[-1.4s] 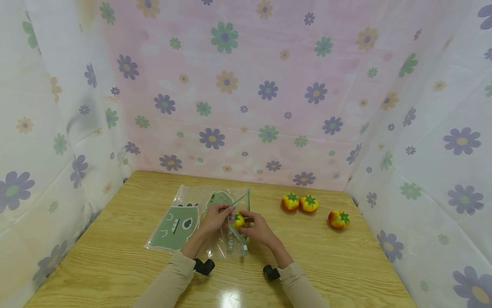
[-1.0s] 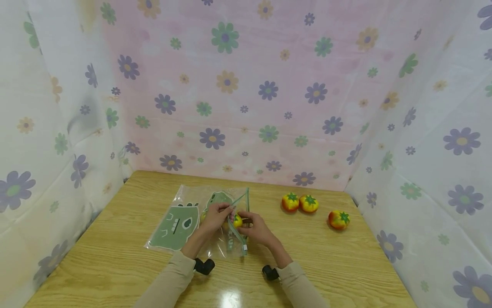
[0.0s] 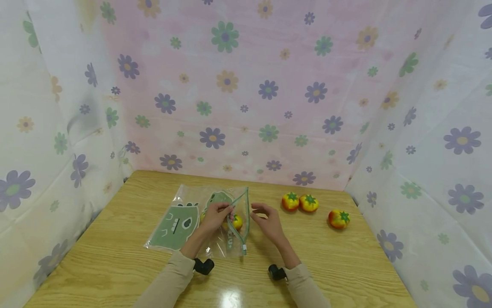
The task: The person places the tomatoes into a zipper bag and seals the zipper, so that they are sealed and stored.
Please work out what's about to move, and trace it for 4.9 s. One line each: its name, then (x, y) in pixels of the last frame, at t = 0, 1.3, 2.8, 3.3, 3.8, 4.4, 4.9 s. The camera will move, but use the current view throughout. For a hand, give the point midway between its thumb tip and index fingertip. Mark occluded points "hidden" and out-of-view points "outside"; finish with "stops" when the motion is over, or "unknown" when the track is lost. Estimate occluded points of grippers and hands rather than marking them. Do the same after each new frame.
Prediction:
right hand: (255, 210) (292, 205) (299, 201) (295, 200) (294, 201) (292, 202) (288, 202)

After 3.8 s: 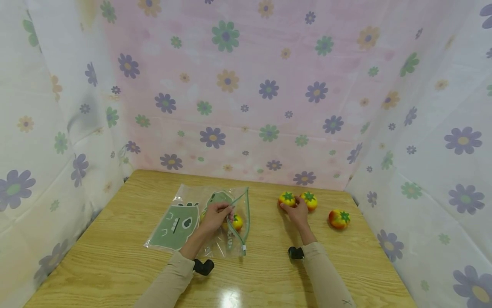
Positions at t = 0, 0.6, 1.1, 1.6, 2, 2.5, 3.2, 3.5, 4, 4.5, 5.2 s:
yellow-red tomato: (288, 200) (286, 202) (283, 201) (279, 203) (275, 205) (268, 209) (255, 223) (252, 226) (251, 226) (247, 225) (243, 225)
right hand: (294, 201) (292, 202) (289, 202) (285, 204) (281, 205) (274, 209) (261, 223) (259, 226) (257, 227) (252, 226) (249, 226)

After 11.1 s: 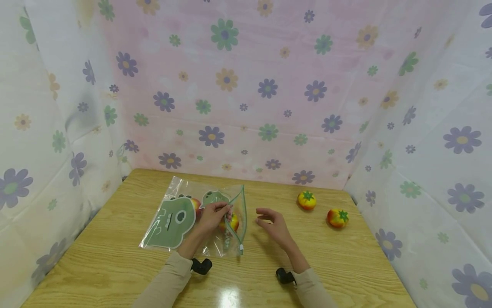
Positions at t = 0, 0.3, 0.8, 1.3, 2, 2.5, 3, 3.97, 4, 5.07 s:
yellow-red tomato: (337, 219) (337, 219) (337, 219) (337, 219) (337, 219) (338, 219) (338, 219) (335, 218) (335, 218) (322, 211)
right hand: (261, 216) (274, 214) (300, 214) (323, 216) (351, 217) (349, 217) (348, 217) (344, 216) (344, 216) (329, 209)

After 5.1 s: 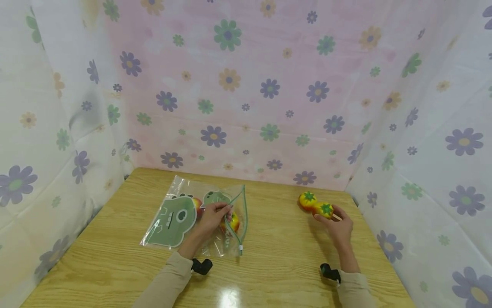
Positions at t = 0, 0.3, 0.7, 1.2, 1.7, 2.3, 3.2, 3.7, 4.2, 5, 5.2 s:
yellow-red tomato: (324, 211) (314, 212) (307, 213) (300, 214) (290, 216) (276, 220) (256, 224) (250, 225) stops
right hand: (330, 209) (321, 210) (314, 211) (308, 213) (296, 215) (283, 219) (262, 223) (256, 224) stops

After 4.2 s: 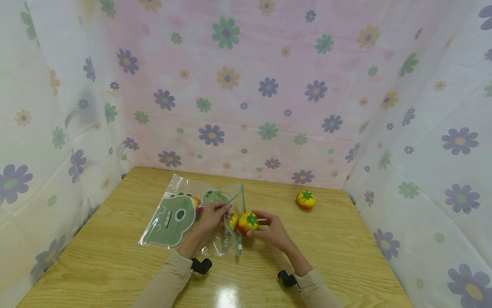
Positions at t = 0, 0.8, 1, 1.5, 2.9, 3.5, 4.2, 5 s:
yellow-red tomato: (248, 223) (246, 223) (245, 223) (243, 223) (240, 220) (239, 219) stops
right hand: (255, 222) (252, 221) (251, 221) (250, 221) (246, 220) (247, 219) (244, 219) (241, 217)

